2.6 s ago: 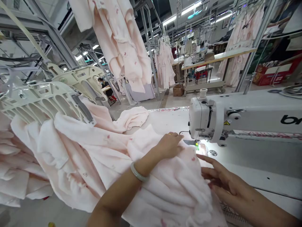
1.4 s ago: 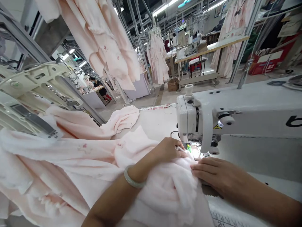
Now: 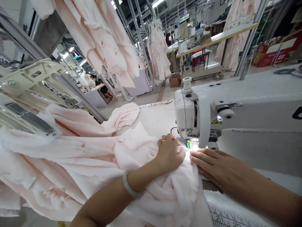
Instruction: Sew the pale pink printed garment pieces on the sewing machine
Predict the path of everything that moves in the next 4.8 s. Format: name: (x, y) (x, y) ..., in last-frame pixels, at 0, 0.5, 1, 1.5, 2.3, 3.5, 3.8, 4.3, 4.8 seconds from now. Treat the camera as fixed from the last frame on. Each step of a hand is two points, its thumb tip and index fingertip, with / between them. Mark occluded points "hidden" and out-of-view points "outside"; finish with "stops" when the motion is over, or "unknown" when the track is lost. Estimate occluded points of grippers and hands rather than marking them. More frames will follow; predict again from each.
left hand: (182, 149)/(180, 150) (182, 145)/(182, 147) (180, 147)/(181, 148) (188, 160)/(185, 146) (192, 174)/(195, 173) (189, 158)/(185, 151) (186, 155)/(189, 161) (189, 163)/(188, 160) (189, 166)/(190, 169)
right hand: (202, 166)/(189, 160) (203, 162)/(190, 157) (203, 160)/(190, 155) (207, 187)/(196, 187) (209, 193)/(190, 192) (195, 168)/(186, 159) (195, 177)/(180, 162) (210, 183)/(197, 184) (213, 186)/(195, 186)

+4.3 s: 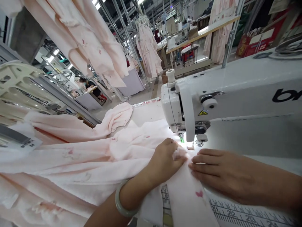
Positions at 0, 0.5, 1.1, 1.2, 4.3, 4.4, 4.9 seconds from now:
pale pink printed garment: (134, 156) (135, 156) (136, 157) (136, 156) (130, 168) (129, 169) (129, 171)
left hand: (183, 157)/(182, 154) (184, 161)/(184, 163) (181, 164)/(190, 164) (181, 166)/(190, 165) outside outside outside
right hand: (203, 176)/(191, 177) (206, 178)/(190, 180) (199, 178)/(190, 185) (199, 180)/(192, 188) unknown

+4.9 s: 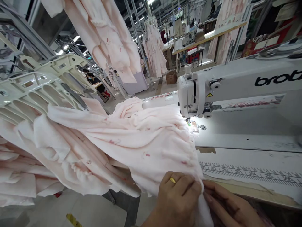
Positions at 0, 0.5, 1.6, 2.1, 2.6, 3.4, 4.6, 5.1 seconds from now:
pale pink printed garment: (149, 143) (147, 142) (148, 136) (148, 136) (147, 135) (149, 131) (150, 129) (149, 126)
left hand: (194, 190)/(204, 185) (193, 189)/(198, 196) (191, 140)/(187, 142) (191, 136)/(193, 133) (190, 138)/(193, 135) (187, 136)/(192, 132) (187, 139)/(193, 133) (182, 133)/(188, 131)

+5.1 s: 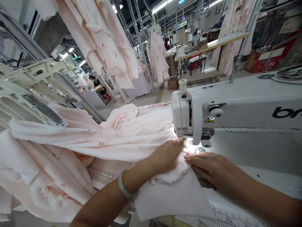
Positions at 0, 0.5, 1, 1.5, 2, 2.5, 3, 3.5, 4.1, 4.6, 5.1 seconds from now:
pale pink printed garment: (139, 142) (139, 142) (137, 141) (138, 142) (139, 141) (138, 140) (140, 138) (139, 136) stops
left hand: (176, 153)/(184, 152) (183, 169)/(183, 164) (173, 145)/(170, 153) (173, 157)/(175, 163) (182, 164)/(186, 164) (185, 167)/(189, 166) (183, 163)/(186, 165) (179, 153)/(180, 159) (181, 159)/(186, 158) (180, 152)/(184, 154) (167, 154)/(173, 152)
right hand: (193, 162)/(190, 171) (193, 160)/(189, 163) (195, 165)/(184, 163) (196, 168)/(192, 177) (198, 172)/(191, 177) (199, 171)/(196, 181) (195, 164)/(187, 160) (198, 157)/(196, 159) (197, 159)/(188, 156) (195, 159)/(188, 153) (199, 182)/(184, 178)

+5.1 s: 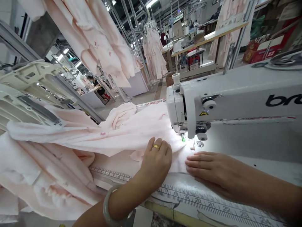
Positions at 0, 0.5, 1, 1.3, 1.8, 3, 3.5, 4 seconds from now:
pale pink printed garment: (137, 132) (137, 139) (136, 137) (137, 137) (136, 136) (137, 137) (137, 136) (137, 134)
left hand: (166, 149)/(171, 148) (183, 163)/(186, 164) (177, 159)/(183, 156) (180, 157)/(184, 159) (181, 151)/(184, 152) (183, 155)/(185, 156) (182, 155)/(187, 157) (182, 149)/(185, 148)
right hand: (198, 175)/(183, 173) (200, 193)/(182, 191) (196, 189)/(183, 182) (198, 187)/(182, 180) (199, 162)/(186, 160) (195, 161)/(191, 166) (197, 159)/(185, 156) (196, 155)/(182, 148)

